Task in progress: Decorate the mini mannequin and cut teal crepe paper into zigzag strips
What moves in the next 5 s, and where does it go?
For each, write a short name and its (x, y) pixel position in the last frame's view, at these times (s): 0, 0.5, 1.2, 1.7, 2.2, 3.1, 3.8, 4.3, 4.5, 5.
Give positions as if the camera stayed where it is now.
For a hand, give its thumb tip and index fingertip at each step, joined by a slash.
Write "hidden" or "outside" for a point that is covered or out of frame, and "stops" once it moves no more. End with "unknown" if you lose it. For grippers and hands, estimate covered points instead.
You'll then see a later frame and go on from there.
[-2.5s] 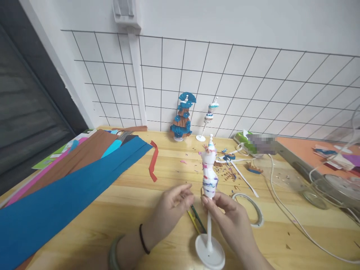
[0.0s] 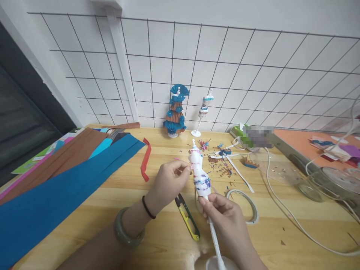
white mini mannequin on stand: (202, 184) (201, 186) (209, 192) (213, 198) (228, 191) (223, 198) stops
small pink paper scrap: hidden hidden hidden (205, 180) (195, 172) (208, 182) (200, 179) (196, 180) (197, 177) (195, 174)
left hand: (191, 168)/(194, 174) (191, 167)/(193, 174) (197, 178)/(199, 187) (202, 177)/(200, 184) (192, 170)/(192, 177) (208, 186)/(208, 184) (202, 182)/(204, 183) (194, 178)/(199, 187) (195, 176)/(200, 183) (196, 181)/(197, 185)
right hand: (199, 198)/(203, 212) (198, 200)/(202, 213) (209, 194)/(202, 187) (219, 188)/(204, 192) (231, 188)/(227, 193) (223, 190)/(223, 213) (223, 191)/(222, 214) (222, 192)/(202, 184) (223, 192)/(204, 183) (222, 191)/(208, 182)

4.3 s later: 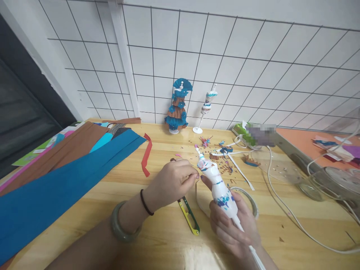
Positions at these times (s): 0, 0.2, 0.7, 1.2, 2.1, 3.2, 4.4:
small pink paper scrap: (197, 176) (198, 173) (197, 170) (196, 168) (195, 170) hidden hidden
left hand: (196, 174)/(201, 183) (197, 172)/(201, 180) (198, 178)/(198, 182) (194, 168)/(199, 172) (194, 171)/(197, 177) (195, 174)/(199, 182) (198, 186)/(197, 185)

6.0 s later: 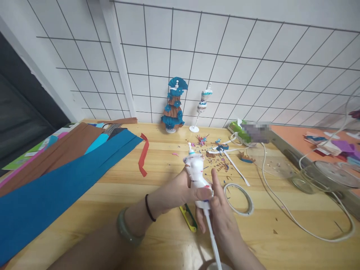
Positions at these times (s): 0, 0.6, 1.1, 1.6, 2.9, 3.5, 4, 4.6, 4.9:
white mini mannequin on stand: (201, 194) (180, 196) (177, 202) (171, 185) (166, 170) (170, 174) (180, 182) (182, 183) (180, 171)
right hand: (213, 192)/(210, 172) (212, 196)/(212, 172) (212, 177)/(208, 177) (206, 142)/(207, 140) (204, 150)/(204, 145) (210, 166)/(209, 165) (198, 161)/(197, 146) (196, 159)/(197, 142) (198, 156)/(204, 139)

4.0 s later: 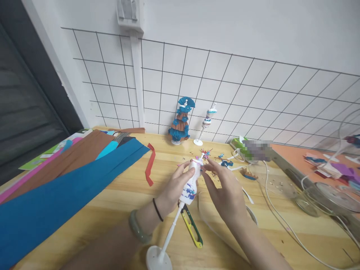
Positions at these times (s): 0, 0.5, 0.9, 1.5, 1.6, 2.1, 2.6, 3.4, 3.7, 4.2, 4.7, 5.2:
white mini mannequin on stand: (188, 192) (191, 194) (189, 182) (189, 176) (189, 177) (190, 178) (190, 181) (190, 185) (188, 191) (186, 188) (171, 177) (170, 172)
left hand: (195, 167)/(197, 165) (200, 171)/(202, 170) (201, 175)/(196, 161) (198, 170)/(188, 152) (200, 172)/(189, 152) (202, 176)/(195, 161) (199, 170)/(200, 172) (198, 170)/(198, 178) (196, 166)/(199, 177) (193, 164)/(201, 171) (174, 149)/(188, 154) (171, 150)/(182, 153)
right hand: (206, 174)/(206, 159) (204, 171)/(206, 156) (206, 169)/(212, 153) (211, 165)/(213, 155) (210, 164)/(211, 163) (209, 167)/(208, 177) (212, 170)/(210, 180) (211, 171)/(208, 177) (214, 173)/(212, 182) (222, 180)/(219, 187) (220, 174)/(218, 183) (211, 152)/(211, 151)

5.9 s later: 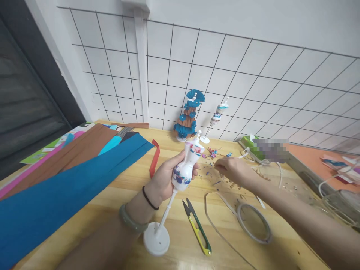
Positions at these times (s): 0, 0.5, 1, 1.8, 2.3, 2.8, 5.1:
white mini mannequin on stand: (182, 177) (188, 185) (191, 188) (202, 201) (207, 184) (211, 185) (198, 146)
left hand: (185, 152)/(197, 157) (197, 161)/(206, 165) (201, 162)/(208, 165) (225, 188)/(211, 164) (226, 195)/(206, 156) (222, 198)/(218, 153) (220, 210)/(225, 193)
right hand: (216, 167)/(216, 168) (235, 183)/(234, 202) (228, 189)/(235, 209) (248, 164)/(246, 153) (248, 177)/(249, 168) (241, 166)/(235, 175) (284, 250)/(272, 253)

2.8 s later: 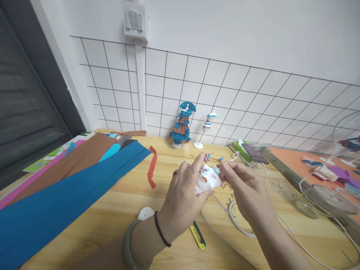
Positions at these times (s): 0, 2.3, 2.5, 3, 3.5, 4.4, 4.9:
white mini mannequin on stand: (204, 184) (191, 150) stops
roll of white double-sided tape: (243, 218) (243, 218) (243, 218) (245, 215) (247, 217) (261, 212) (261, 211)
left hand: (210, 192)/(204, 153) (209, 202)/(213, 188) (196, 182)/(191, 189) (207, 204)/(198, 202) (205, 213)/(208, 217) outside unknown
right hand: (222, 163)/(219, 171) (261, 231)/(253, 236) (264, 226)/(270, 252) (240, 225)/(235, 210) (252, 242)/(242, 231) (262, 234)/(260, 232) (262, 235)/(258, 229)

